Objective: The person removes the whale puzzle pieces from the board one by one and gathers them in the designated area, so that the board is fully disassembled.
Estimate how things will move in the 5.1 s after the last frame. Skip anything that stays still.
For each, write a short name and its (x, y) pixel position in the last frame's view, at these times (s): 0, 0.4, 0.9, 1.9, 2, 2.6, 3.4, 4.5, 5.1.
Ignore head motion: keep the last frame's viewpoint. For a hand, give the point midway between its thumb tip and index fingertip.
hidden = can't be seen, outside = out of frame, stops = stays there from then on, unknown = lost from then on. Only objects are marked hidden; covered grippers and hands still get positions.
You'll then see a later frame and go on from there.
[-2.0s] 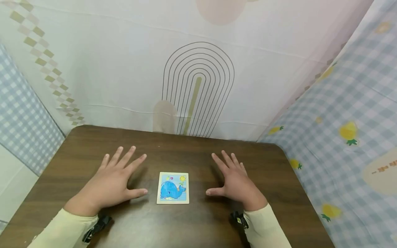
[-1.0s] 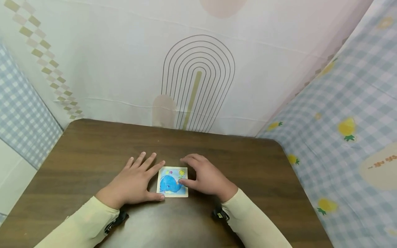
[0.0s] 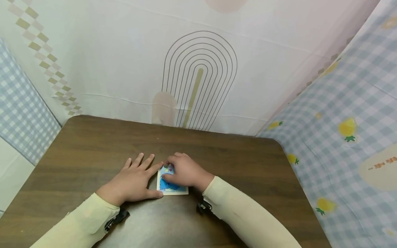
light blue corner puzzle piece: (165, 171) (165, 171) (165, 171) (165, 171) (165, 171) (165, 170) (165, 170) (175, 166) (195, 156)
right hand: (165, 170) (166, 171) (166, 172) (166, 173) (166, 173) (166, 172) (166, 172) (177, 162) (198, 153)

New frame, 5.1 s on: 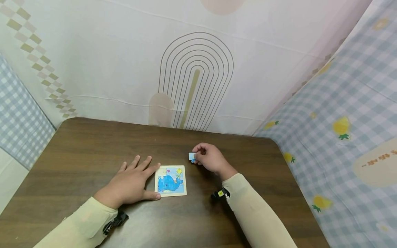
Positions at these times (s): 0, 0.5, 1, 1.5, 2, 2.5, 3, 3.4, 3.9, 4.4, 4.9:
right hand: (195, 154) (201, 150) (201, 151) (201, 151) (201, 151) (200, 147) (179, 165) (174, 171) (170, 173) stops

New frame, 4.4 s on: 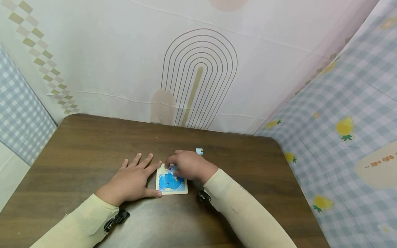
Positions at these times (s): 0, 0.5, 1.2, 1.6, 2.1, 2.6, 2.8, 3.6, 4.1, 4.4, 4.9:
puzzle piece with purple spot: (172, 169) (172, 170) (172, 170) (174, 171) (177, 169) (192, 159) (197, 156) (213, 148) (211, 151) stops
right hand: (172, 171) (172, 171) (172, 170) (174, 170) (179, 166) (192, 156) (198, 153) (215, 146) stops

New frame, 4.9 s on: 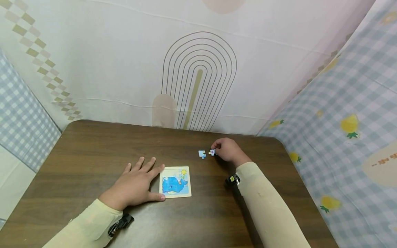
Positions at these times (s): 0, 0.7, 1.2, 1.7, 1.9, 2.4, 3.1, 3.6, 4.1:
right hand: (216, 150) (216, 149) (204, 150) (190, 168) (185, 172) stops

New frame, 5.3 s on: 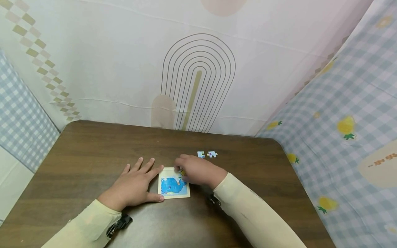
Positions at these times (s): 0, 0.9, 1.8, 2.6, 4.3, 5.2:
puzzle piece with yellow sun: (182, 173) (180, 173) (210, 153) (224, 150) stops
right hand: (181, 175) (180, 173) (213, 149) (228, 147) stops

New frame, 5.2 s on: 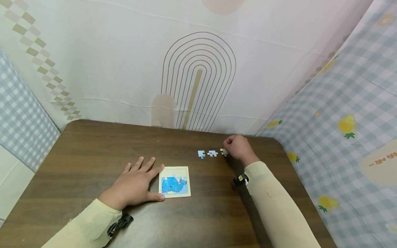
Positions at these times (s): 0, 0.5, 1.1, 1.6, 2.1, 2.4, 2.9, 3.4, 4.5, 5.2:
blue whale head puzzle piece: (166, 182) (166, 182) (166, 182) (166, 181) (166, 181) (166, 180) (167, 180) (167, 181) (202, 162) (204, 165)
right hand: (228, 147) (198, 157) (172, 176) (167, 180) (167, 181) (167, 181) (167, 180) (169, 179) (204, 159) (206, 161)

